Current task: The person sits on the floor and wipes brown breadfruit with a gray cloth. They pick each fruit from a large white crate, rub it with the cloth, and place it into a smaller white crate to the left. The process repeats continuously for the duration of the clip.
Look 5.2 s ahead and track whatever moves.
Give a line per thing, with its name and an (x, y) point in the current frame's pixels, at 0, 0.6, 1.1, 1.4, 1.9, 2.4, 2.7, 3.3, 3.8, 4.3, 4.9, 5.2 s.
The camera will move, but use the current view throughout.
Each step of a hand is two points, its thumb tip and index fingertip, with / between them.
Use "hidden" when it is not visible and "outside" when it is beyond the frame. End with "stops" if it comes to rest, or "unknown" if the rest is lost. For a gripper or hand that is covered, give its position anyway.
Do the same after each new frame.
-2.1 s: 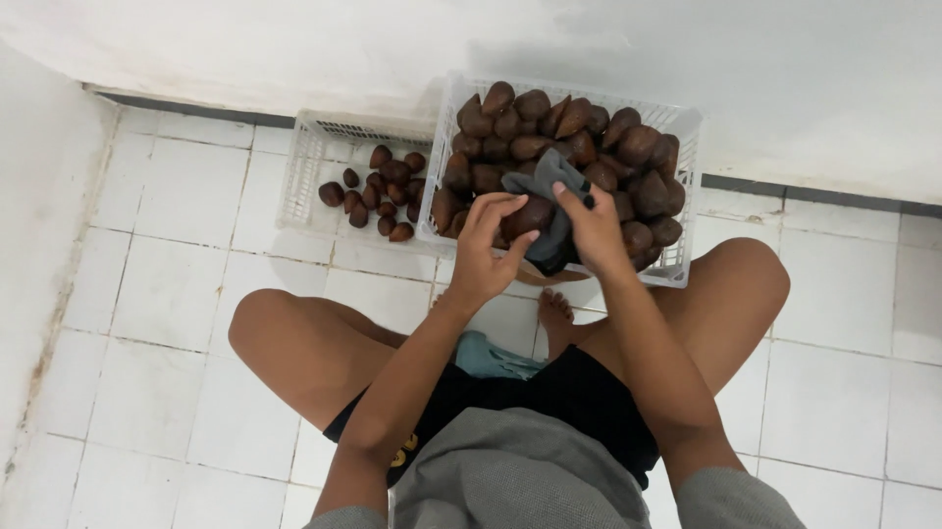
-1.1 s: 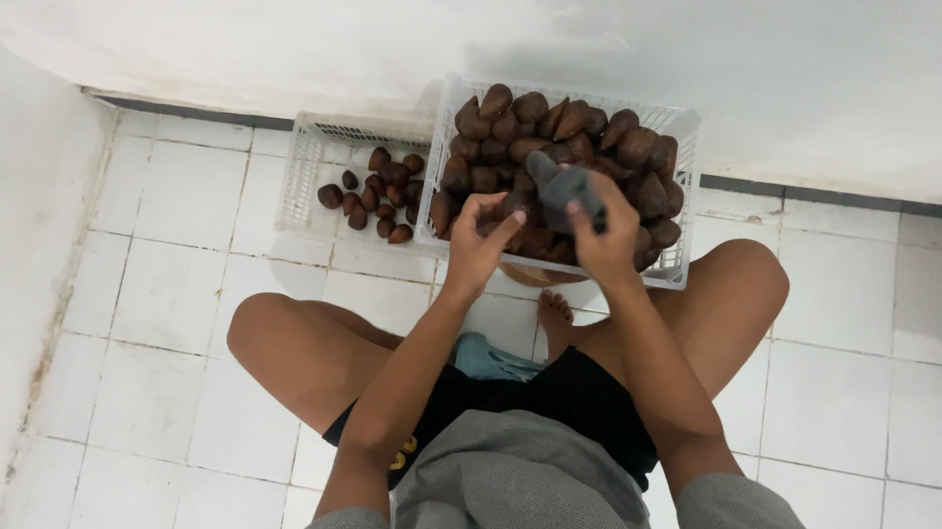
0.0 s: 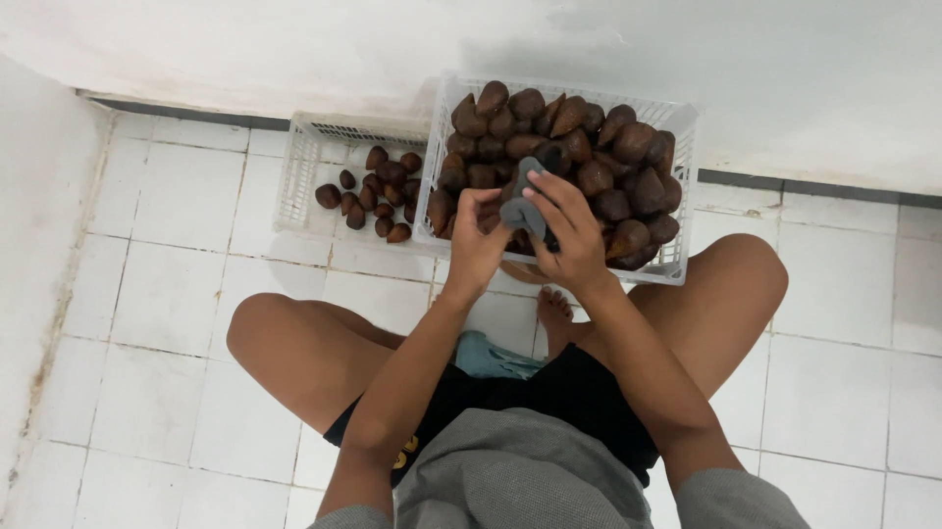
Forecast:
brown pear-shaped fruit: (506, 207) (500, 216) (530, 221) (540, 235) (515, 207) (484, 196) (498, 201) (504, 232) (511, 202) (517, 212) (494, 217) (533, 232)
gray cloth: (527, 203) (526, 202) (560, 210) (568, 198) (580, 192) (580, 211) (629, 172) (519, 202) (602, 181) (540, 198) (515, 202) (560, 238)
left hand: (518, 208)/(498, 197) (525, 224)/(508, 201) (538, 237)/(525, 209) (548, 250)/(538, 216) (525, 215)/(505, 190) (487, 205)/(467, 186) (503, 215)/(495, 180) (520, 239)/(500, 221) (505, 212)/(498, 175) (526, 229)/(503, 190) (519, 220)/(494, 198) (538, 254)/(526, 214)
right hand: (529, 214)/(522, 187) (528, 267)/(512, 211) (572, 167)/(564, 183) (590, 162)/(578, 175) (613, 166)/(601, 166) (616, 196)/(617, 186) (676, 165)/(673, 155) (521, 208)/(519, 194) (651, 163)/(639, 168) (546, 190)/(543, 182) (523, 230)/(522, 183) (551, 194)/(544, 212)

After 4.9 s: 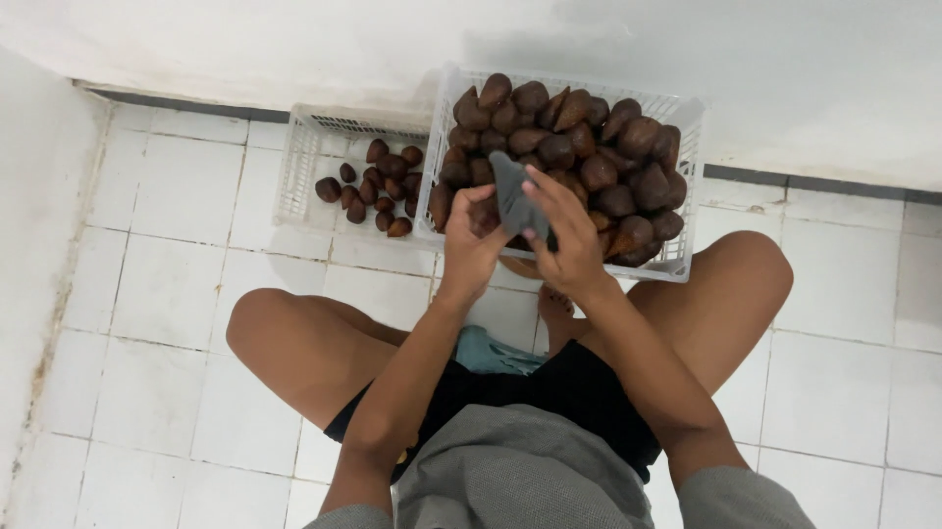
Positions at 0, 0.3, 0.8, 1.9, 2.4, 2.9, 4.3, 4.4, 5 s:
brown pear-shaped fruit: (496, 213) (535, 230) (526, 211) (513, 202) (514, 213) (513, 219) (526, 202) (522, 205) (509, 201)
gray cloth: (517, 198) (562, 235) (572, 204) (581, 178) (557, 187) (539, 192) (567, 187) (552, 193) (592, 178)
left hand: (521, 217)/(496, 194) (540, 251)/(528, 211) (537, 237)/(514, 192) (513, 214)/(504, 178) (508, 214)/(511, 191) (502, 213)/(510, 193) (524, 215)/(516, 188) (530, 216)/(511, 183) (514, 209)/(510, 183)
right hand: (525, 227)/(524, 179) (554, 190)/(546, 208) (592, 176)/(585, 184) (603, 196)/(614, 186) (591, 169)/(570, 177) (542, 206)/(533, 194) (565, 214)/(581, 202) (546, 217)/(550, 195) (599, 209)/(620, 202)

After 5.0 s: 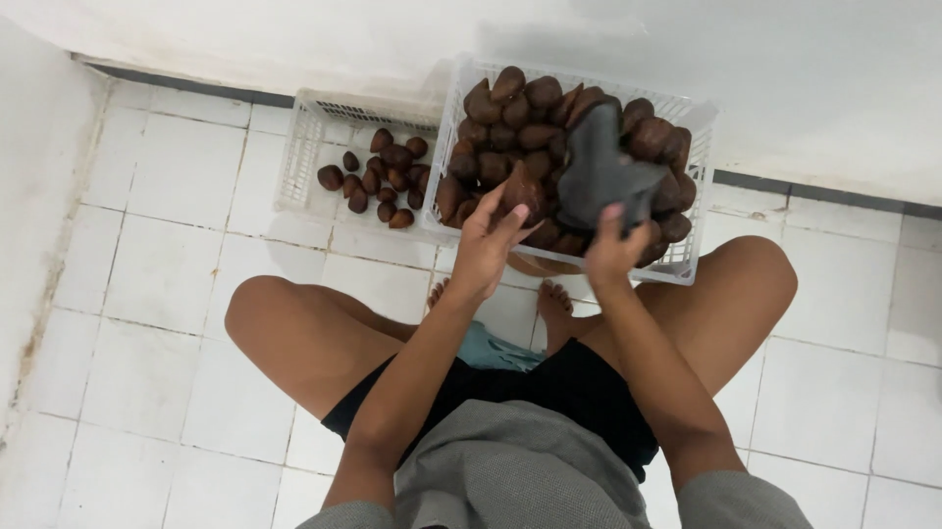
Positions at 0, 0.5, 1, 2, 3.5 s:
brown pear-shaped fruit: (521, 195) (522, 207) (536, 212) (554, 235) (432, 202)
gray cloth: (603, 176) (562, 187) (560, 183) (571, 227) (547, 214)
left hand: (526, 204)/(522, 177) (510, 207)/(515, 187) (523, 211)/(528, 191) (554, 249)/(554, 225) (413, 183)/(452, 183)
right hand: (609, 207)/(630, 201) (578, 172)/(602, 187) (592, 174)/(577, 182) (563, 200)/(558, 214) (569, 186)/(566, 180)

